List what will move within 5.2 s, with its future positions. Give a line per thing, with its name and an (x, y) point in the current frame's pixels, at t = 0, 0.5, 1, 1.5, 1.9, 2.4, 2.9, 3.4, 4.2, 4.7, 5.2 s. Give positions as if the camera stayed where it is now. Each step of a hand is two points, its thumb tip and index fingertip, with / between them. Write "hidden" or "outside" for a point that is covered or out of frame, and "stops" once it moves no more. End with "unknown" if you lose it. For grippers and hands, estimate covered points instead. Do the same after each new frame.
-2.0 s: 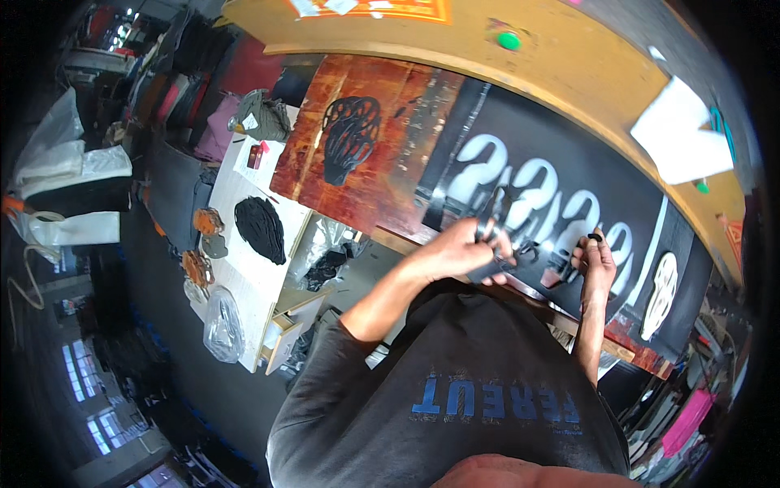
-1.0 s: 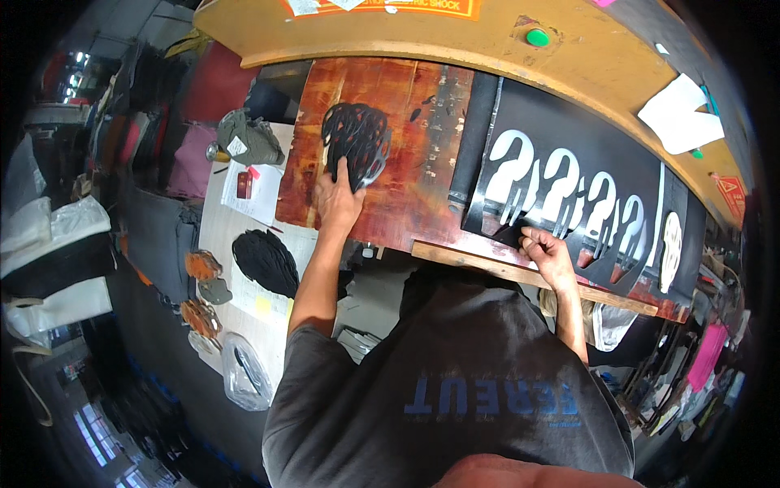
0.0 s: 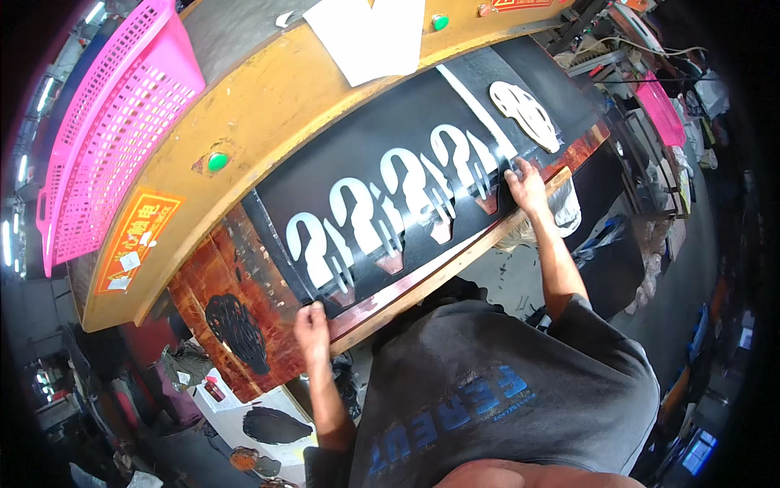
white cutting die: (525, 115) (525, 115) (525, 115) (522, 123) (513, 127) (325, 215) (318, 207) (286, 172) hidden hidden (295, 196)
black leather sheet: (384, 185) (397, 195) (395, 198) (384, 193) (384, 193) (384, 193) (384, 193) (354, 166) (336, 164) (346, 165) (371, 184)
red wooden sliding table: (372, 213) (372, 213) (372, 213) (372, 213) (372, 213) (372, 213) (372, 213) (346, 185) (337, 192) (350, 196) (361, 210)
left hand: (310, 307)/(310, 313) (336, 339)/(325, 341) (328, 320)/(324, 326) (360, 191)/(348, 186) (321, 297)/(318, 304) (335, 282)/(347, 295) (343, 290)/(344, 302) (289, 236)/(288, 242) (266, 205)/(261, 219) (275, 225)/(272, 241) (328, 249)/(286, 238)
right hand: (497, 177)/(504, 166) (531, 191)/(529, 194) (523, 160)/(528, 149) (518, 131)/(510, 94) (507, 130)/(492, 86) (305, 230)/(300, 179) (309, 207)/(319, 167) (381, 152)/(386, 143) (355, 144)/(356, 138) (373, 160)/(373, 151) (297, 228)/(290, 189)

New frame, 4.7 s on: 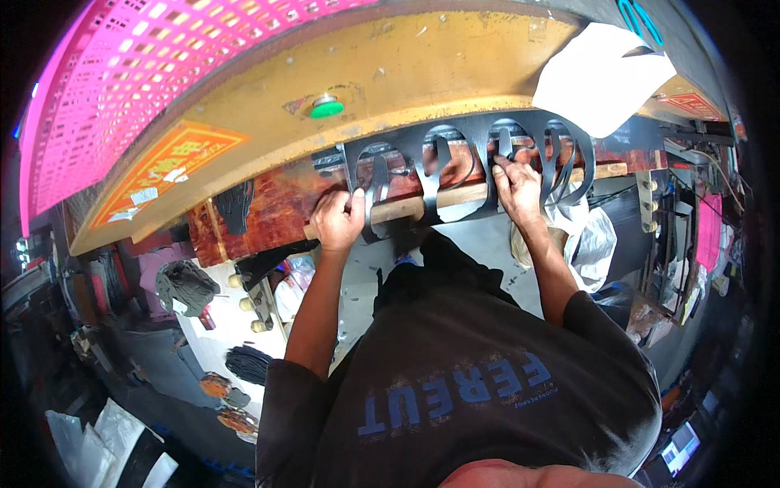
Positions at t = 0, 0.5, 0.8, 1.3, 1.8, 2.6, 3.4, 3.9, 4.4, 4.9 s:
white cutting die: hidden (397, 169) (409, 198) (483, 181) (449, 129) hidden (460, 138) (465, 191) (536, 182) (522, 180)
black leather sheet: (463, 159) (484, 198) (484, 198) (484, 198) (484, 198) (475, 159) (479, 179) (486, 211) stops
red wooden sliding table: (433, 171) (440, 192) (440, 192) (440, 192) (440, 192) (444, 157) (453, 190) (456, 218) stops
left hand: (359, 192)/(348, 209) (411, 244)/(372, 217) (423, 271)/(377, 240) (426, 263)/(378, 231) (413, 226)/(387, 198) (363, 165)/(355, 161) (383, 219)/(371, 207) (446, 247)/(440, 234) stops
right hand: (495, 171)/(497, 160) (388, 212)/(398, 163) (402, 232)/(410, 180) (471, 214)/(488, 168) (433, 163)/(451, 125) (503, 150)/(505, 144) (513, 191)/(522, 174) (452, 226)/(464, 180) (532, 193)/(523, 159) (507, 206)/(519, 170)

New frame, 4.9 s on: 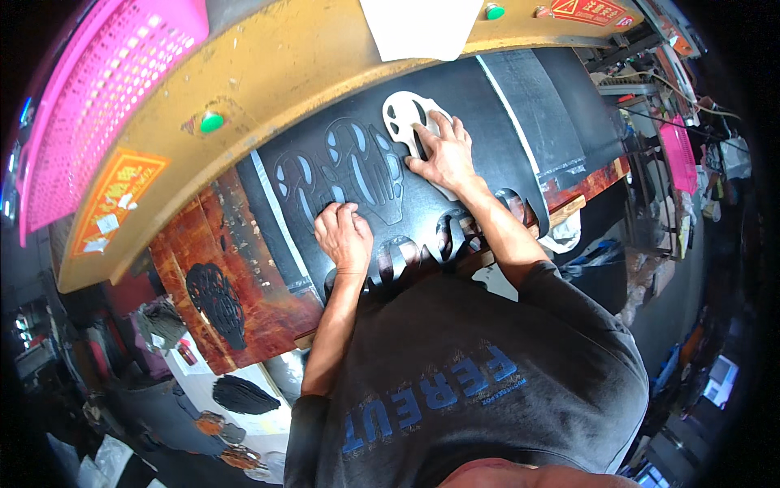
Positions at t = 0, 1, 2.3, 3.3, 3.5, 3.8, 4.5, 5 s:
white cutting die: (423, 137) hidden (459, 238) (517, 239) (517, 239) (521, 244) (528, 255) (533, 262)
black leather sheet: (396, 171) (427, 246) (454, 292) (460, 299) (469, 304) (447, 319) (465, 297) (470, 328)
red wooden sliding table: (378, 189) (417, 242) (444, 305) (454, 309) (463, 316) (449, 310) (459, 296) (464, 330)
left hand: (355, 218)/(352, 205) (420, 260)/(410, 260) (468, 299)/(463, 304) (480, 325)/(474, 330) (487, 331)/(478, 333) (480, 325)/(472, 330) (479, 324)/(473, 329) (511, 348)/(506, 351)
right hand: (413, 165)/(417, 128) (528, 199)/(546, 171) (451, 274)/(459, 239) (556, 243)/(559, 228) (569, 269)/(574, 250) (555, 310)/(579, 289) (522, 303)/(525, 299) (537, 305)/(555, 275)

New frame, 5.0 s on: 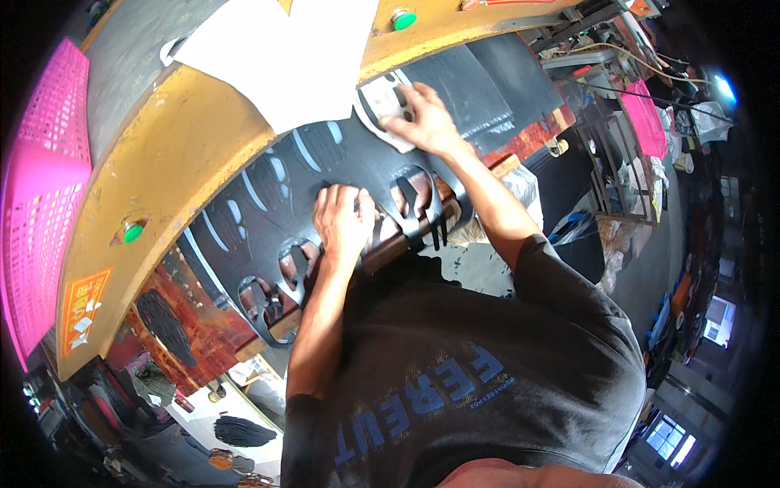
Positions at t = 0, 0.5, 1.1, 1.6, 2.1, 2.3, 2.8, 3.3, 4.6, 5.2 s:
white cutting die: (388, 107) (455, 125) (574, 177) (568, 184) (606, 176) (589, 183) (517, 112) (482, 121) stops
black leather sheet: (323, 201) (338, 209) stops
left hand: (363, 194)/(356, 199) (394, 233)/(385, 239) (376, 233)/(370, 242) (367, 230)/(360, 239) (366, 233)/(361, 243) (366, 235)/(362, 244) (369, 235)/(365, 242) (370, 234)/(366, 243) (286, 318)/(290, 324) (284, 316)/(291, 322)
right hand: (385, 126)/(400, 91) (459, 139)/(455, 108) (601, 182)/(573, 166) (593, 194)/(566, 181) (630, 193)/(604, 163) (612, 203)/(586, 171) (517, 146)/(519, 117) (544, 153)/(551, 141) (272, 232)/(264, 214) (288, 255)/(285, 258)

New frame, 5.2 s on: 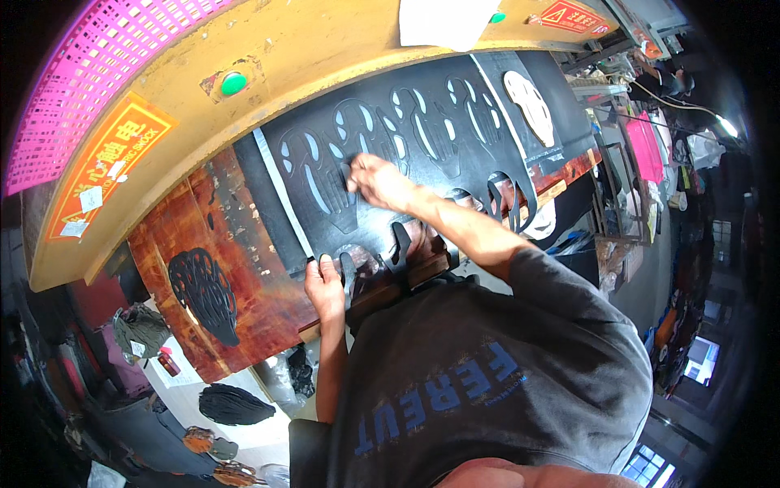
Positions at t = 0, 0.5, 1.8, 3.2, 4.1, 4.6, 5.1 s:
left hand: (324, 255)/(328, 265) (318, 259)/(324, 272) (425, 157)/(424, 141) (422, 157)/(421, 141) (420, 156)/(419, 140) (424, 155)/(422, 140) (426, 154)/(424, 141)
right hand: (355, 178)/(352, 181) (559, 187)/(561, 181) (445, 158)/(445, 150) (450, 127)/(450, 127) (543, 145)/(540, 142) (489, 140)/(493, 133) (489, 137)/(489, 127)

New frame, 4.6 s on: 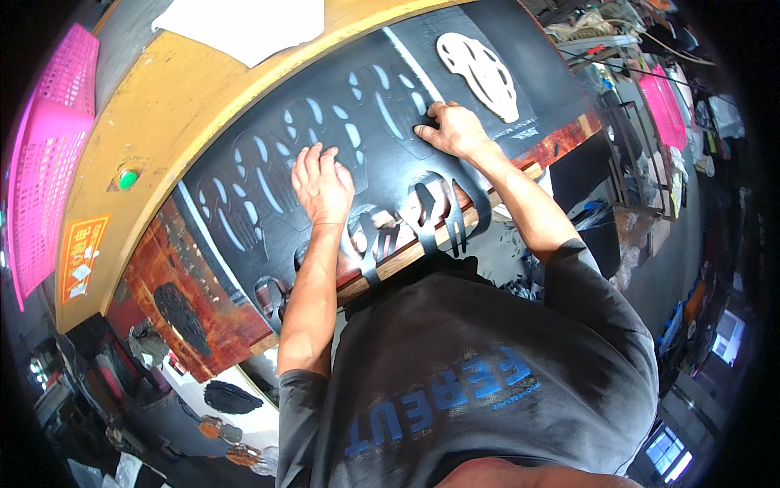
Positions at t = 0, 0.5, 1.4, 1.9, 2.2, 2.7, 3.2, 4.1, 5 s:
black leather sheet: (329, 165) (329, 165) (329, 165) (329, 165) (329, 165) (329, 165) (329, 165) (336, 185) (319, 190)
black slotted leather cutout: (230, 216) (230, 216) (230, 216) (230, 216) (230, 216) (230, 216) (230, 216) (230, 216) (245, 234)
left hand: (339, 166)/(333, 150) (340, 165)/(335, 150) (340, 166)/(335, 150) (340, 167)/(335, 151) (341, 167)/(336, 151) (339, 167)/(334, 152) (334, 166)/(332, 150) (271, 312)/(275, 312) (252, 277)/(266, 263)
right hand: (424, 128)/(433, 116) (425, 124)/(427, 111) (430, 128)/(435, 119) (426, 128)/(423, 113) (431, 127)/(431, 119) (434, 129)/(435, 123) (530, 190)/(524, 184) (497, 185)/(505, 187) (285, 282)/(260, 260)

